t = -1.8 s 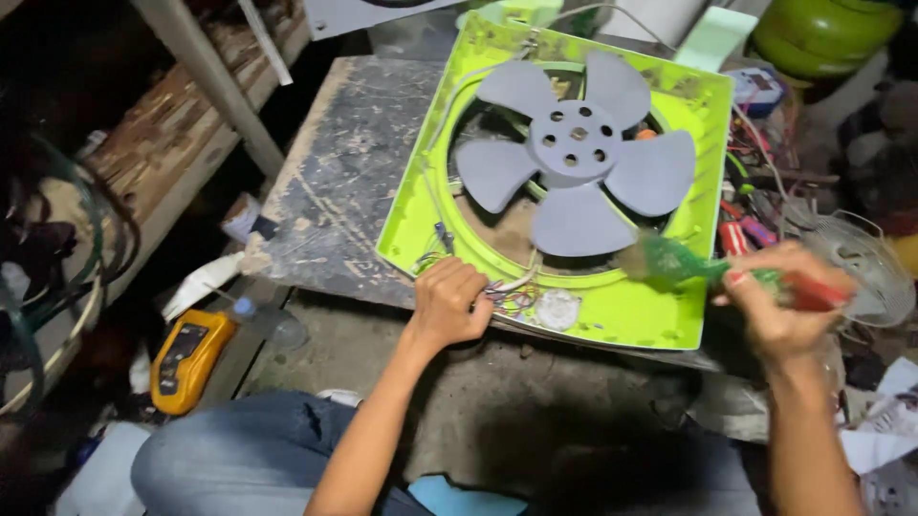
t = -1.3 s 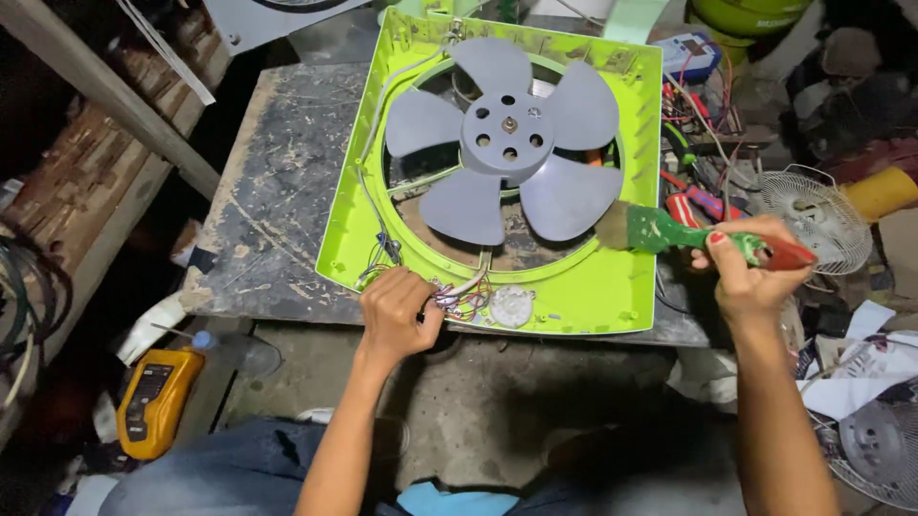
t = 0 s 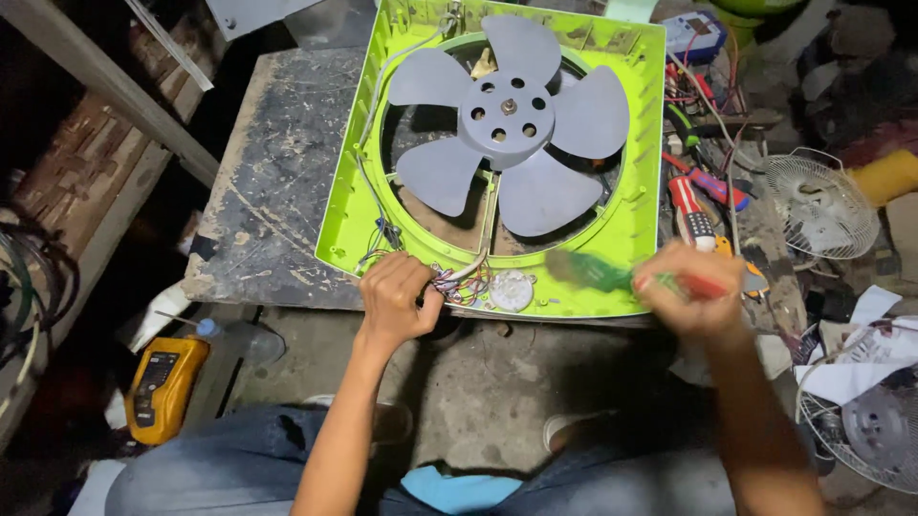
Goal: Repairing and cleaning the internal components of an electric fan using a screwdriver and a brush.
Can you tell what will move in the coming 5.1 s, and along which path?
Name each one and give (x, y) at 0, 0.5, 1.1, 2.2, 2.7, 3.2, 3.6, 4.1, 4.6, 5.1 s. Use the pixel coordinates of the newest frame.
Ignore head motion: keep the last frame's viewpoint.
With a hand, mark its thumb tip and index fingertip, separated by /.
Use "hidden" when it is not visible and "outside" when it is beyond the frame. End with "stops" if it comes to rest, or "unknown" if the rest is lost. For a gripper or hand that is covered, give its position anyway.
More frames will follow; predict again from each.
green and red paintbrush: (631, 278) (648, 258) (611, 270) (653, 259) (666, 251) (729, 227) (678, 207) (733, 113) (693, 120) (663, 72)
left hand: (427, 282)/(422, 290) (426, 281)/(423, 292) (426, 283)/(422, 291) (426, 283)/(422, 292) (427, 284)/(422, 293) (434, 287)/(435, 280) (540, 257)/(550, 194) (501, 229)/(536, 190) (504, 232)/(534, 193) (513, 226)/(537, 195)
right hand: (636, 278)/(634, 282) (651, 248)/(646, 255) (607, 262)/(607, 277) (657, 253)/(655, 263) (677, 239)/(672, 243) (750, 219)/(758, 224) (685, 204)/(687, 208) (753, 109)/(756, 112) (710, 105)/(707, 105) (669, 61)/(665, 65)

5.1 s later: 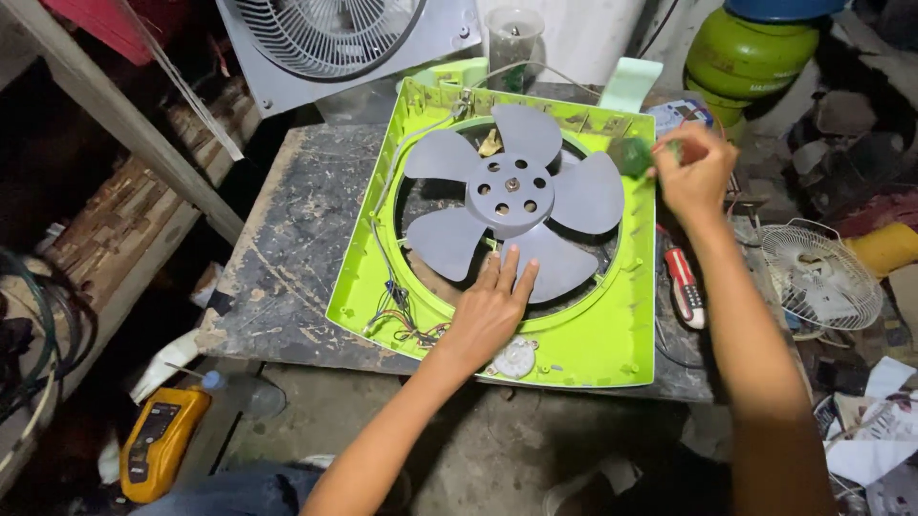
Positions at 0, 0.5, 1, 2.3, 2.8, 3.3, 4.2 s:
green and red paintbrush: (648, 155) (647, 118) (605, 119) (649, 153) (653, 160) (655, 155) (658, 152)
left hand: (512, 292)/(534, 264) (499, 301)/(534, 261) (505, 299)/(533, 262) (518, 306)/(534, 279) (408, 191)/(405, 164) (400, 195)/(393, 172) (401, 198)/(394, 177)
right hand: (653, 146)/(650, 149) (653, 107)/(647, 107) (610, 120)/(607, 115) (656, 135)/(647, 139) (656, 149)/(654, 151) (663, 140)/(656, 139) (658, 134)/(655, 127)

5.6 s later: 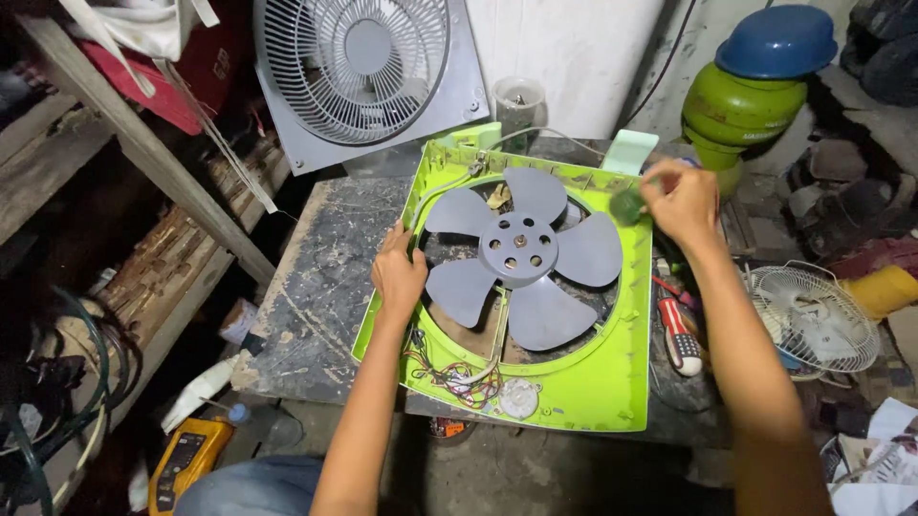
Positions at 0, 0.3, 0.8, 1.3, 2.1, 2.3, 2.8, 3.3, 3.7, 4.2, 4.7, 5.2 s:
green and red paintbrush: (638, 198) (613, 185) (517, 126) (508, 149) (600, 168) (641, 169) (662, 266) (711, 342) (664, 376) (660, 379) (656, 370) (560, 404)
right hand: (646, 188)/(640, 186) (623, 177)/(617, 173) (521, 131)/(517, 127) (515, 150)/(511, 147) (610, 159)/(614, 151) (649, 165)/(657, 159) (673, 257)/(677, 252) (727, 338)/(732, 341) (673, 374)/(678, 374) (666, 376)/(670, 378) (657, 348)/(680, 373) (572, 409)/(574, 409)

